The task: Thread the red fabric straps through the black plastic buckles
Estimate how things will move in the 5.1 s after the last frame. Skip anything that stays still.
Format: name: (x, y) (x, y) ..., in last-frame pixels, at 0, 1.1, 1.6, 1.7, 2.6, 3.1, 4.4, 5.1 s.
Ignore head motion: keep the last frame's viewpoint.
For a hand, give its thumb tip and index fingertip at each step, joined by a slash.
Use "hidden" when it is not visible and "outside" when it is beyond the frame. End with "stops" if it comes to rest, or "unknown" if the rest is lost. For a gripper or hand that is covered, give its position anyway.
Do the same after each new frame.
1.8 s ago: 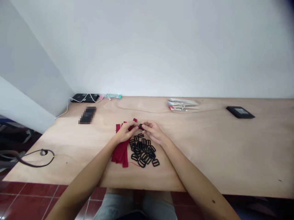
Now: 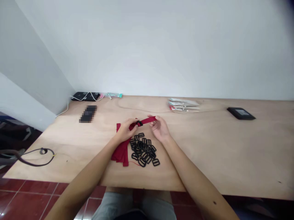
red fabric strap: (144, 122) (142, 126) (144, 124) (145, 123) (138, 125) (138, 127) (142, 122) (142, 125)
left hand: (137, 126)/(140, 121) (141, 130)/(142, 123) (140, 128)/(141, 123) (139, 128)/(139, 123) (142, 128)/(143, 122) (143, 130)/(143, 124) (140, 127)/(139, 122) (140, 126)/(141, 121)
right hand: (154, 117)/(155, 118) (147, 122)/(148, 121) (153, 118)/(154, 118) (154, 118)/(155, 117) (142, 125)/(142, 122) (142, 126)/(148, 125) (148, 120)/(149, 121) (148, 119)/(150, 119)

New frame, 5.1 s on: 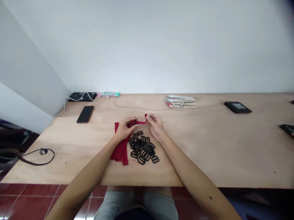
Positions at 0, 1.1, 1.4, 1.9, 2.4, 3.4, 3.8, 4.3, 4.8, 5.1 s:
red fabric strap: (140, 123) (134, 125) (134, 126) (134, 126) (136, 123) (139, 117) (143, 118) (142, 119) stops
black plastic buckle: (135, 122) (138, 125) (138, 126) (138, 125) (141, 123) (147, 117) (151, 120) stops
left hand: (138, 125)/(139, 119) (140, 128)/(140, 122) (139, 128)/(141, 123) (139, 128)/(141, 122) (140, 124)/(136, 125) (131, 117)/(130, 119) (131, 127)/(132, 125) (116, 121)/(120, 122) (131, 123)/(133, 121) (132, 121)/(133, 120)
right hand: (146, 117)/(147, 117) (139, 123)/(139, 121) (138, 124)/(138, 122) (139, 123)/(138, 121) (141, 120)/(139, 119) (144, 119)/(146, 115) (146, 121)/(146, 119) (147, 120)/(146, 120) (137, 133)/(136, 131) (140, 135)/(139, 132)

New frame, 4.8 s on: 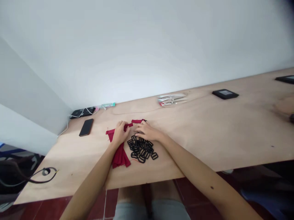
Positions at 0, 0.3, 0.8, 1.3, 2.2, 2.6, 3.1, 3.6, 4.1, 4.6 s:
red fabric strap: (119, 128) (119, 127) (119, 127) (119, 128) (121, 127) (127, 127) (129, 126) (137, 121) (138, 121) (137, 123)
black plastic buckle: hidden (139, 133) (138, 125) (136, 125) (133, 125) (134, 126) (132, 125) stops
left hand: (128, 127)/(129, 125) (129, 125)/(130, 124) (132, 126)/(133, 126) (131, 125)/(133, 126) (131, 124)/(133, 124) (133, 125)/(133, 121) (134, 127)/(133, 123) (132, 126)/(130, 121) (136, 128)/(134, 122) (135, 128)/(133, 122)
right hand: (136, 135)/(134, 134) (138, 136)/(137, 134) (137, 125)/(137, 123) (136, 126)/(135, 123) (134, 125)/(136, 124) (133, 127)/(137, 127) (136, 123)/(140, 124) (146, 116)/(146, 117) (139, 122)/(138, 118) (139, 121)/(142, 123)

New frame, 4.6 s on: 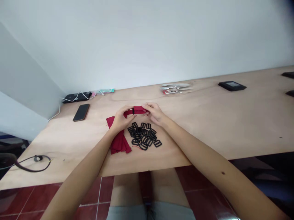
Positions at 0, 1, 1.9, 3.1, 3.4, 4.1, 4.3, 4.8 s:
red fabric strap: (139, 110) (134, 112) (135, 115) (137, 109) stops
black plastic buckle: (133, 111) (133, 112) (138, 115) (146, 109) stops
left hand: (136, 114)/(135, 108) (135, 115)/(134, 105) (139, 116)/(142, 113) (127, 114)/(132, 111) (129, 115)/(132, 114) (131, 113)/(130, 118) stops
right hand: (142, 106)/(145, 109) (138, 109)/(136, 108) (136, 114)/(136, 112) (134, 124)/(136, 123) (134, 125)/(134, 124) (133, 137)/(130, 133) (133, 136)/(131, 133) (132, 134)/(133, 132)

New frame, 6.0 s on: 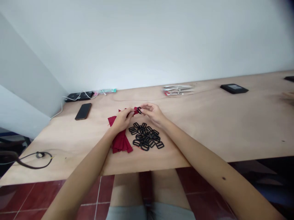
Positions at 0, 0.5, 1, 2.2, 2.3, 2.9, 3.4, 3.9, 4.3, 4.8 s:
red fabric strap: (124, 115) (126, 116) (128, 115) (137, 109) (138, 109) (139, 112) (141, 114) (142, 114) (137, 114) (134, 115)
black plastic buckle: (139, 110) (137, 113) (136, 110) (131, 112) (132, 112) (135, 115) stops
left hand: (134, 113)/(136, 114) (136, 113)/(138, 115) (136, 112)/(138, 112) (134, 114)/(134, 109) (135, 114)/(135, 108) (138, 118)/(139, 111) stops
right hand: (139, 111)/(140, 108) (139, 113)/(140, 110) (138, 113)/(140, 112) (145, 106)/(150, 110) (146, 105)/(151, 109) (141, 109)/(141, 105) (141, 107)/(141, 108) (143, 109)/(144, 112) (139, 112)/(139, 115) (139, 114)/(138, 109)

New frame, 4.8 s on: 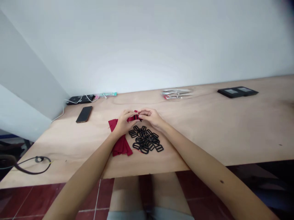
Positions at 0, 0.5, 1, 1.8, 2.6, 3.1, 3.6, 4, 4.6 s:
red fabric strap: (134, 118) (136, 117) (137, 116) (135, 117) (135, 117) (142, 114) (141, 113) (134, 116) (133, 119)
right hand: (139, 117)/(138, 113) (138, 117)/(137, 112) (139, 117)/(137, 112) (138, 115)/(138, 112) (135, 116)/(138, 117) (146, 107)/(148, 110) (146, 106)/(146, 110) (138, 115)/(138, 113) (136, 117)/(137, 113)

